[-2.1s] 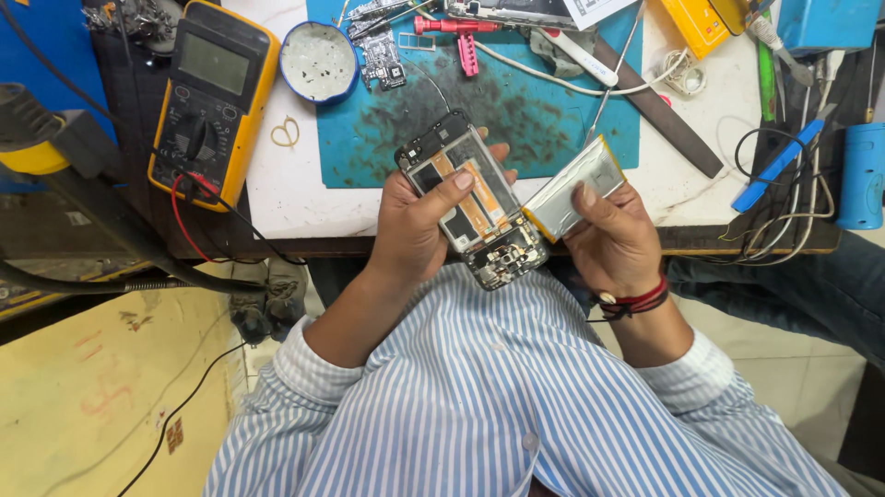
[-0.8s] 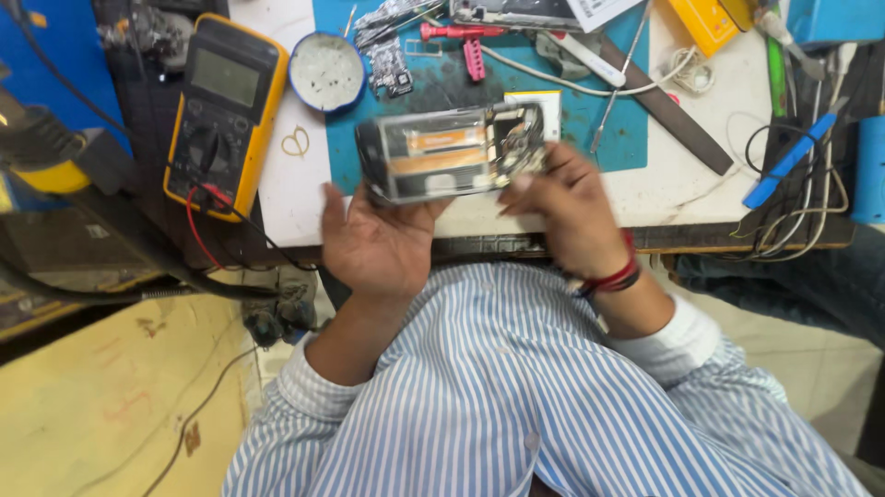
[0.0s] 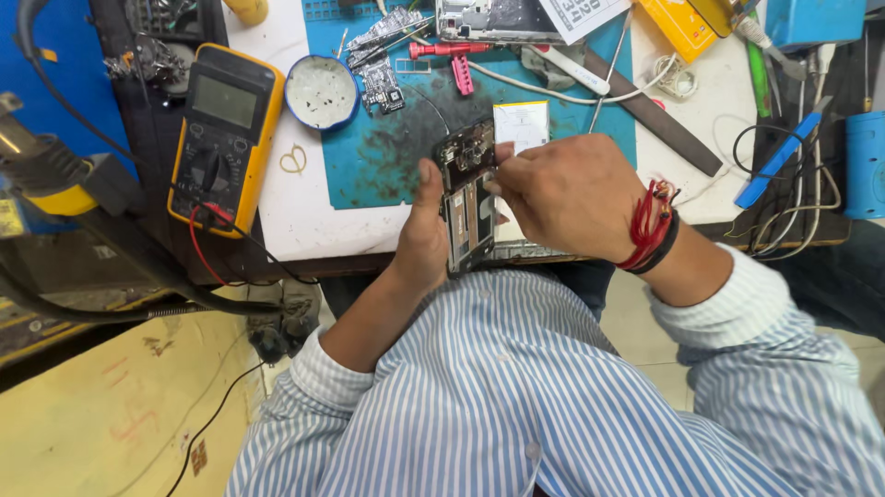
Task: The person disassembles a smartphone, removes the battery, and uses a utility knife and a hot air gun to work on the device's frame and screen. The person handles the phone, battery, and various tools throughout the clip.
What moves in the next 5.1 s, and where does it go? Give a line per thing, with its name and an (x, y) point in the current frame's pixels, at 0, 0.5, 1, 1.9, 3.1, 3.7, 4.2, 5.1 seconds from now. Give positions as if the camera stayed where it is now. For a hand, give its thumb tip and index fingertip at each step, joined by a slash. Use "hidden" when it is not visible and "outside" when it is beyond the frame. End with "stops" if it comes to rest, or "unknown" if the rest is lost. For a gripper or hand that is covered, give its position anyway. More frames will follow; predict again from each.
smartphone frame: (467, 196) (469, 166) (388, 95) (465, 191) (476, 191) (423, 149) (448, 193) (437, 238)
phone screen panel: hidden hidden hidden hidden hidden hidden (448, 193) (437, 238)
translucent plastic film: (470, 218) (472, 221) (516, 370) hidden hidden hidden hidden hidden
left hand: (418, 160)/(494, 144) (403, 105)/(513, 118) (283, 45)/(416, 36) (406, 155)/(495, 146) (427, 151)/(507, 154) (347, 124)/(440, 96) (416, 160)/(433, 140) (362, 171)/(471, 170)
right hand: (501, 190)/(504, 185) (489, 263)/(498, 255) (551, 339)/(550, 303) (456, 206)/(464, 184) (480, 211)/(485, 203) (473, 272)/(491, 247) (494, 222)/(488, 199) (481, 145)/(473, 127)

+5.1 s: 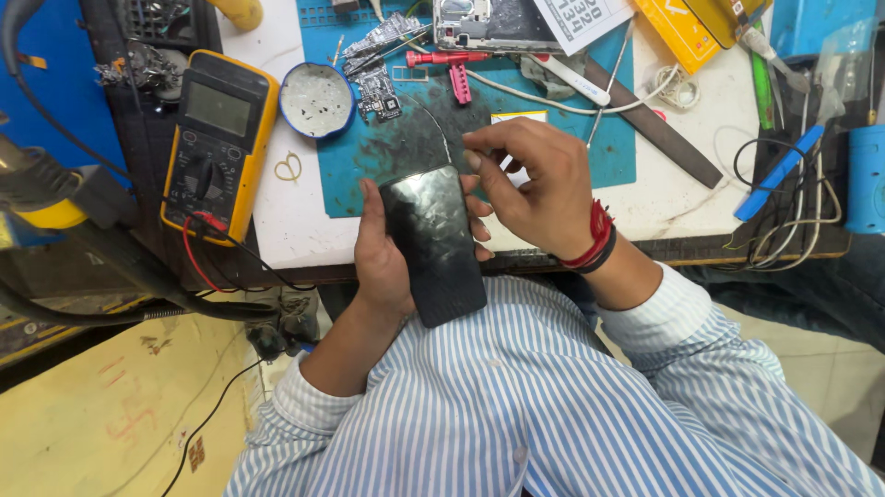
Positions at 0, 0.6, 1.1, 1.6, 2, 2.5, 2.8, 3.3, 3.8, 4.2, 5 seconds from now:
smartphone frame: (433, 246) (432, 250) (427, 249) (441, 249) (440, 252) (447, 256) (450, 258) (456, 262) (471, 278) (478, 284) (474, 294)
phone screen panel: (433, 246) (432, 250) (427, 249) (441, 249) (440, 252) (447, 256) (450, 258) (456, 262) (471, 278) (478, 284) (474, 294)
blue utility knife: (780, 171) (780, 171) (780, 171) (767, 181) (753, 128) (643, 121) (657, 120) (685, 144) (656, 231) (613, 265) (612, 275)
pink utility knife: (459, 83) (492, 72) (426, 103) stops
left hand: (358, 178)/(468, 178) (358, 186)/(468, 185) (350, 186)/(462, 186) (369, 184)/(481, 191) (366, 187)/(480, 191) (376, 191)/(489, 194) (377, 194)/(491, 198) (382, 196)/(502, 201) (405, 212)/(523, 225) (409, 218)/(528, 239) (418, 245)/(447, 224)
right hand: (478, 153)/(471, 136) (494, 93)/(521, 90) (503, 139)/(517, 105) (781, 157)/(805, 165) (772, 133)/(774, 121) (615, 133)/(622, 109) (641, 134)/(632, 119) (625, 209)/(682, 130) (593, 197)/(602, 167) (554, 251)/(554, 214) (537, 246)/(531, 224)

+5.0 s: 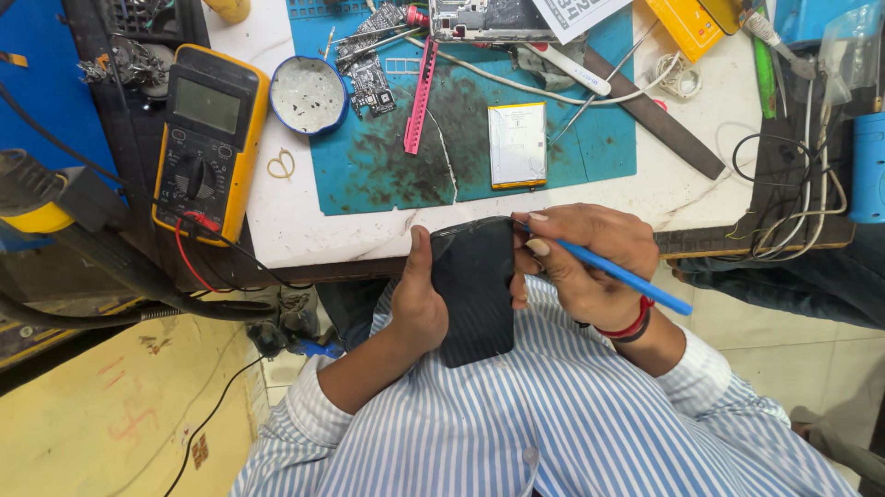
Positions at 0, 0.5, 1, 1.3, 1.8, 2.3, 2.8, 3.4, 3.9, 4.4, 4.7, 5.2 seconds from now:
smartphone frame: (473, 290) (471, 288) (487, 300) (486, 301) (479, 308) (471, 315) (469, 318) (475, 330) (475, 327) (477, 322) stops
phone screen panel: (473, 290) (471, 288) (487, 300) (486, 301) (479, 308) (471, 315) (469, 318) (472, 330) (472, 330) (477, 322) stops
blue utility knife: (613, 271) (622, 230) (630, 246) (628, 257) (605, 269) (591, 336) (564, 377) (594, 314) (579, 288) (591, 347) (572, 349) (583, 346)
left hand: (416, 241)/(445, 219) (404, 228)/(506, 230) (524, 295)/(487, 253) (520, 304)/(490, 271) (499, 302)/(470, 269) (495, 312)/(455, 279) (486, 324)/(459, 283) (480, 345)/(463, 297) (480, 352)/(464, 293) (471, 321)/(460, 277) (473, 318)/(462, 276) (481, 319)/(469, 280)
right hand: (537, 241)/(530, 219) (549, 225)/(535, 212) (556, 251)/(536, 242) (553, 265)/(530, 253) (527, 274)/(511, 263) (506, 313)/(516, 290) (501, 318)/(507, 297) (513, 312)/(510, 292) (522, 294)/(509, 289) (513, 307)/(538, 288) (502, 306)/(522, 293) (514, 302)/(521, 280)

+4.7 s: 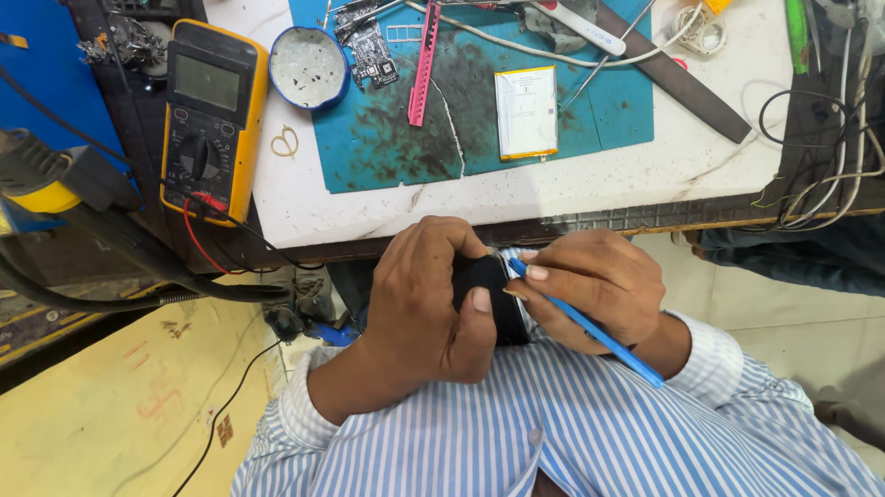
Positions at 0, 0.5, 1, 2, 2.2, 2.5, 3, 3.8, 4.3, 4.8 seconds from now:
smartphone frame: (488, 294) (493, 294) (493, 299) (487, 305) (492, 308) (483, 303) (463, 303) (473, 289) (465, 278) (448, 218)
phone screen panel: (488, 294) (493, 294) (493, 299) (487, 305) (492, 311) (474, 303) (463, 314) (473, 299) (465, 286) (448, 228)
blue utility knife: (586, 323) (598, 319) (624, 307) (619, 290) (627, 306) (585, 283) (589, 320) (613, 294) (716, 58) (729, 51)
left hand: (483, 294)/(472, 251) (491, 295)/(478, 256) (482, 301)/(478, 259) (480, 309)/(471, 270) (476, 300)/(471, 273) (485, 286)/(461, 265) (454, 271)/(424, 253) (466, 268)/(433, 237) (456, 253)/(422, 232) (428, 183)/(383, 179)
right hand: (513, 283)/(534, 267) (526, 277)/(533, 254) (526, 271)/(537, 258) (523, 297)/(524, 277) (530, 313)/(529, 294) (519, 306)/(513, 307) (514, 342)/(511, 337) (560, 270)/(537, 239) (665, 90)/(675, 100) (589, 96)/(602, 121)

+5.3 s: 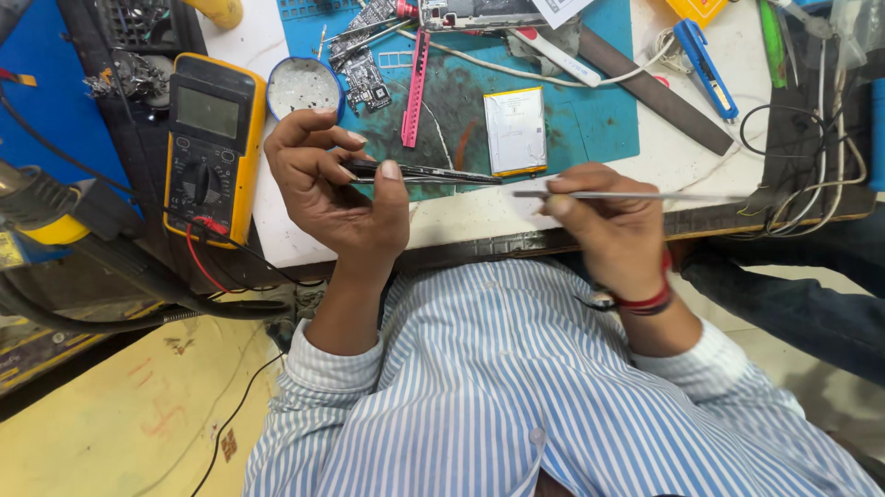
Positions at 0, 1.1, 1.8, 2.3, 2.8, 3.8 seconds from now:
smartphone frame: (419, 174) (421, 177) (445, 158) (432, 140) (431, 128) (469, 147)
phone screen panel: (419, 181) (421, 186) (443, 168) (430, 152) (430, 149) (464, 163)
thin metal pry tool: (622, 196) (553, 219) (562, 177) (539, 180) (570, 172) (525, 208)
left hand: (384, 161)/(342, 172) (393, 163)/(349, 170) (393, 165)/(311, 82) (483, 162)/(357, 85) (482, 156)/(368, 60) (512, 189)/(422, 61)
right hand: (555, 201)/(554, 189) (490, 203)/(484, 185) (487, 166)/(486, 147) (482, 172)/(488, 152) (492, 170)/(500, 154) (485, 203)/(490, 142)

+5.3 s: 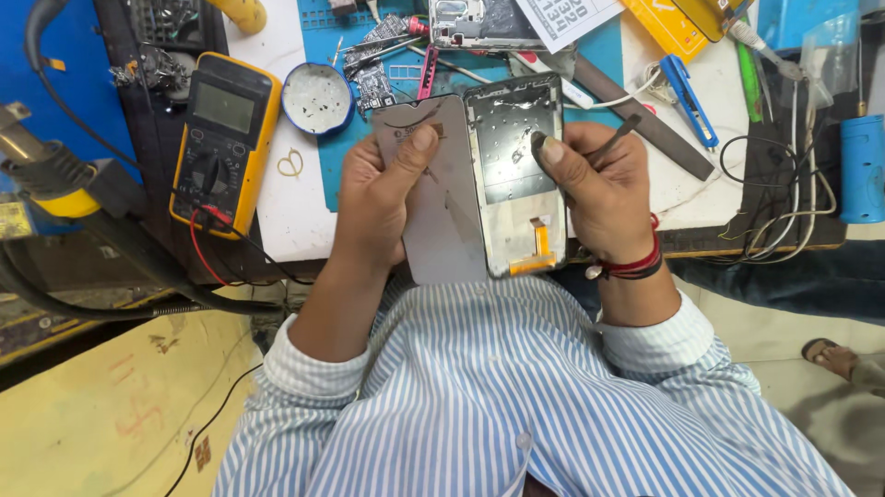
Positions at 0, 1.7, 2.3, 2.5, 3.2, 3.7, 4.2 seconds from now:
smartphone frame: (517, 177) (600, 190) (412, 167) (409, 153) (416, 126) (409, 144) (434, 161)
phone screen panel: (434, 191) (552, 3) (566, 14) stops
thin metal pry tool: (611, 141) (694, 165) (597, 127) stops
blue cylindrical rotary tool: (861, 168) (861, 168) (861, 168) (864, 147) (873, 220) (496, 231) (523, 210)
left hand: (422, 141)/(435, 132) outside (361, 143)/(441, 114) (310, 134)/(442, 102) (329, 98)/(454, 71) (336, 159)/(427, 89) (368, 182)/(464, 111)
right hand: (552, 150)/(537, 153) (641, 172)/(626, 171) (681, 141)/(707, 103) (842, 150)/(868, 141) (841, 219)/(850, 208) (478, 225)/(490, 191) (489, 219)/(503, 204)

